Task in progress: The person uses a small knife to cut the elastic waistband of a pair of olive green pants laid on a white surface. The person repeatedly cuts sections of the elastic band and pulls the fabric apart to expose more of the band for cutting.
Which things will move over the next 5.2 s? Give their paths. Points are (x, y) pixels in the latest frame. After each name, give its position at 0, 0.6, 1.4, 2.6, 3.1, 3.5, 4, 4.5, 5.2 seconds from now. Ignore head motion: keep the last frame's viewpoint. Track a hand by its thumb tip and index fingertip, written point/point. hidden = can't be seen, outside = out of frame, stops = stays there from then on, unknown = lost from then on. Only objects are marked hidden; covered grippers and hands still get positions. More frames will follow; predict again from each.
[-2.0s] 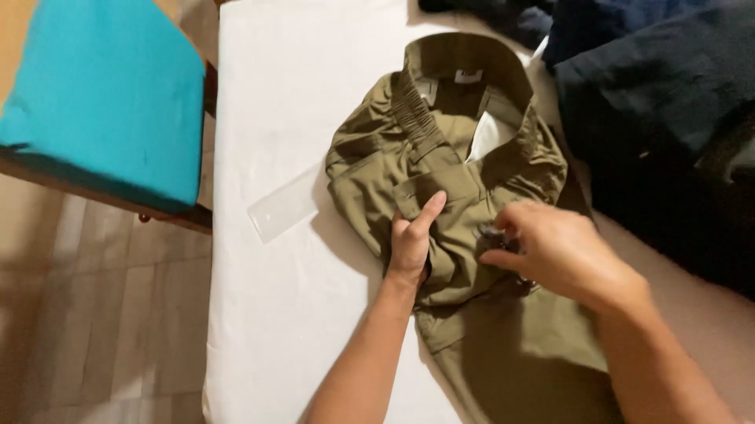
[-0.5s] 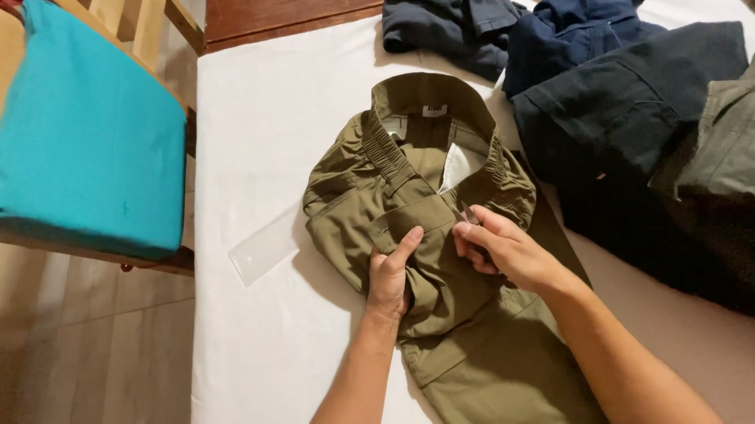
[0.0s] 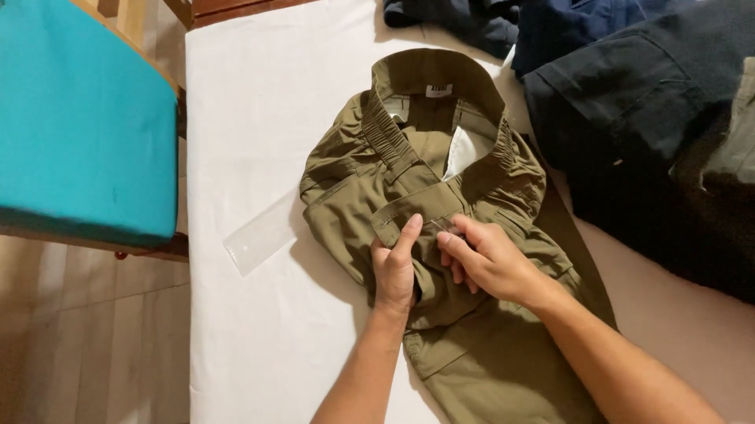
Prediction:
small black thread snips: (454, 233) (452, 227) (451, 230) (449, 231) (448, 231) (448, 230) (466, 203) (452, 229) (451, 227)
left hand: (425, 206)/(401, 194) (431, 206)/(414, 201) (429, 207)/(417, 202) stops
right hand: (442, 235)/(445, 259) (445, 228)/(452, 239) (443, 234)/(459, 245) (441, 235)/(451, 244) (441, 235)/(454, 244) (437, 231)/(457, 243) (454, 212)/(457, 220) (440, 229)/(457, 237) (439, 227)/(454, 237)

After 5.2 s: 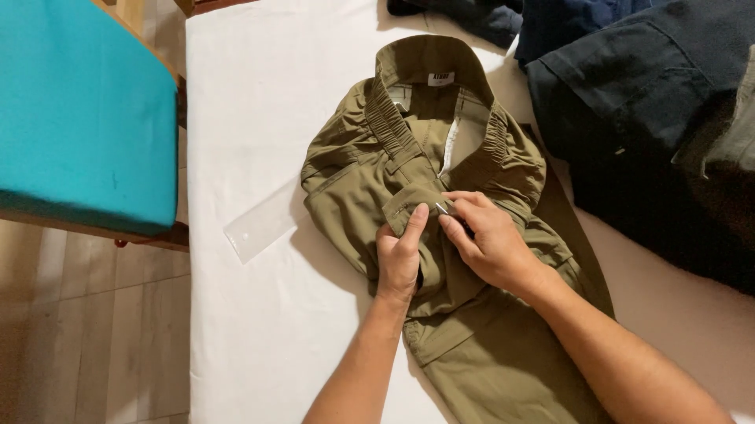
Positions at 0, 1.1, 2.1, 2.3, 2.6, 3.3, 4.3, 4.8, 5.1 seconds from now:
small black thread snips: (453, 217) (453, 218) (459, 216) (455, 219) (455, 219) (458, 215) (454, 217) (454, 216) (486, 189)
left hand: (425, 199)/(424, 194) (424, 199)/(423, 195) (423, 201)/(422, 195) (424, 201)/(421, 196) (422, 201)/(421, 195) (420, 201)/(413, 193) stops
right hand: (441, 216)/(456, 226) (443, 217)/(458, 225) (449, 210)/(458, 222) (445, 220)/(457, 229) (444, 220)/(458, 230) (445, 210)/(452, 218) (443, 220)/(456, 230) (443, 212)/(450, 217) (472, 187)/(464, 194)

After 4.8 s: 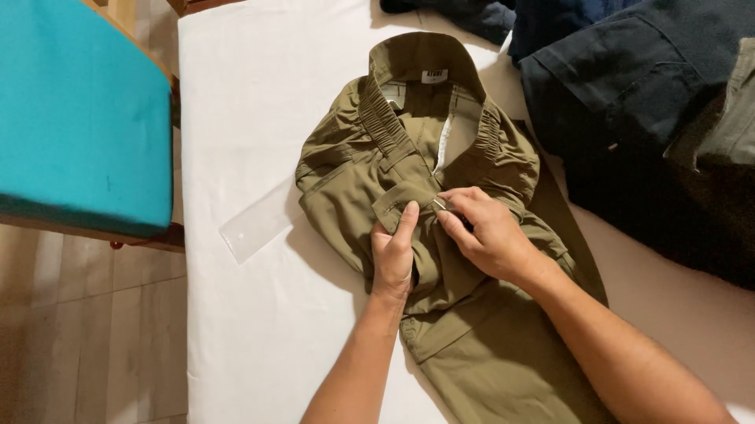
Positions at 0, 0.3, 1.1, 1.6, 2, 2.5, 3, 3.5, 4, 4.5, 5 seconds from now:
small black thread snips: (452, 212) (483, 185) (461, 205) (485, 186) (462, 212) (461, 210) (495, 183) (473, 189) (455, 204) (447, 211) (444, 212)
left hand: (417, 198)/(405, 185) (419, 200)/(410, 187) (428, 202)/(418, 184) (424, 202)/(415, 184) (424, 199)/(425, 196) (433, 206)/(435, 203) (423, 196)/(428, 216) (415, 194)/(422, 200) (418, 194)/(421, 199) (410, 192)/(427, 216) (408, 201)/(422, 210)
right hand: (440, 208)/(447, 214) (469, 183)/(461, 191) (444, 206)/(460, 214) (465, 182)/(481, 195) (432, 229)/(464, 210) (444, 210)/(467, 217) (466, 183)/(487, 184) (458, 193)/(450, 190) (446, 202)/(447, 213) (441, 216)/(447, 234) (440, 215)/(447, 232)

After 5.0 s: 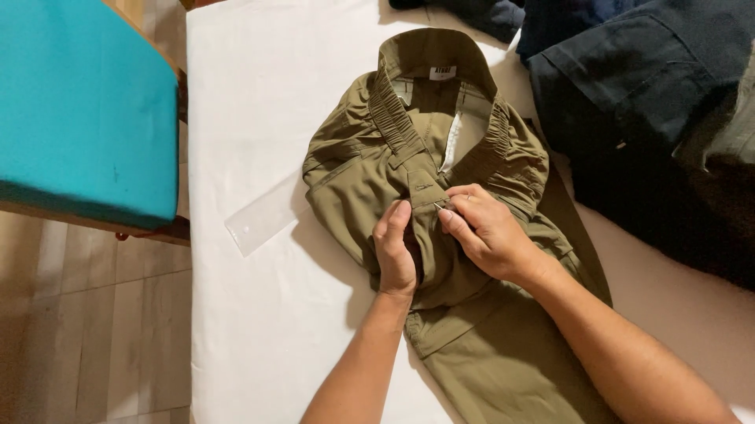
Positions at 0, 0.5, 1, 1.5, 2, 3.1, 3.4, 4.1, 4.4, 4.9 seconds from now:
olive green pants: (448, 245) (447, 249) (460, 248) (466, 253) (464, 251) (450, 242) (450, 241) (449, 242) (450, 239) (455, 239)
small black thread snips: (448, 210) (445, 218) (554, 137) (481, 178) (488, 184) (469, 198) (471, 199) (463, 202) (502, 169) (470, 187)
left hand: (412, 198)/(427, 208) (416, 205)/(421, 204) (412, 218)/(401, 206) (385, 322)/(374, 329) (432, 260)/(390, 218) (432, 225)/(432, 228) (435, 215)/(431, 216) (406, 192)/(414, 219) (425, 197)/(428, 204) (424, 207)/(432, 213)
right hand: (444, 212)/(451, 229) (440, 221)/(449, 235) (534, 139)/(519, 171) (476, 182)/(466, 189) (481, 188)/(465, 217) (465, 206)/(462, 228) (463, 204)/(464, 233) (443, 218)/(455, 200) (478, 167)/(469, 174) (459, 182)/(449, 187)

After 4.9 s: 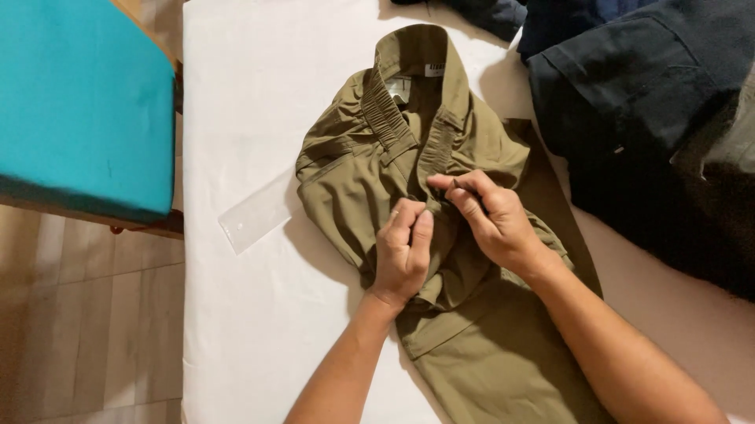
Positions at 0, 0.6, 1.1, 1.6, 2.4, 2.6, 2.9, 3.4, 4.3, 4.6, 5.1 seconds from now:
small black thread snips: (465, 192) (491, 182) (438, 221) (439, 216) (463, 204) (448, 207) (480, 202) (468, 195) (436, 231) (437, 225) (442, 221)
left hand: (418, 212)/(426, 218) (432, 214)/(432, 221) (428, 214)/(428, 217) (429, 215)/(427, 216) (426, 209)/(422, 214) (431, 209)/(426, 214) (440, 218)/(436, 219) (433, 214)/(418, 188) (400, 196)/(399, 193) (398, 198)/(401, 201) (406, 200)/(410, 206)
right hand: (454, 188)/(444, 191) (478, 181)/(465, 191) (438, 226)/(448, 236) (440, 222)/(452, 236) (460, 186)/(456, 233) (456, 197)/(443, 199) (451, 197)/(447, 193) (472, 180)/(479, 215) (433, 213)/(429, 241) (436, 205)/(429, 230) (438, 199)/(434, 225)

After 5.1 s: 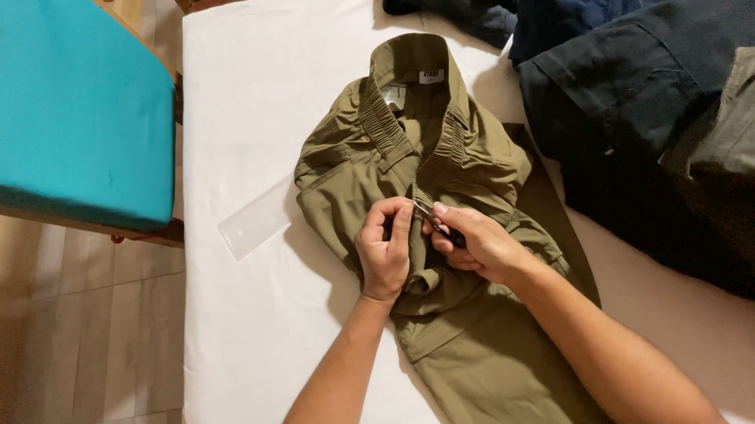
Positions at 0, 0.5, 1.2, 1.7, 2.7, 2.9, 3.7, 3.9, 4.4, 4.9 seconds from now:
small black thread snips: (440, 223) (442, 220) (444, 217) (497, 182) (481, 186) (481, 176) (460, 204) (460, 206) (467, 190) (470, 193)
left hand: (405, 202)/(408, 208) (411, 205)/(414, 214) (409, 203)/(414, 211) (311, 175)/(305, 193) (418, 225)/(421, 209) (418, 219)/(421, 213) (403, 190)/(411, 200) (399, 196)/(404, 203) (411, 195)/(421, 209) (437, 203)/(428, 197)
right hand: (436, 200)/(433, 226) (438, 198)/(437, 226) (439, 198)/(435, 222) (502, 157)/(474, 178) (481, 169)/(461, 180) (472, 173)/(457, 182) (435, 223)/(444, 204) (439, 230)/(444, 216) (456, 210)/(454, 189) (462, 188)/(444, 185)

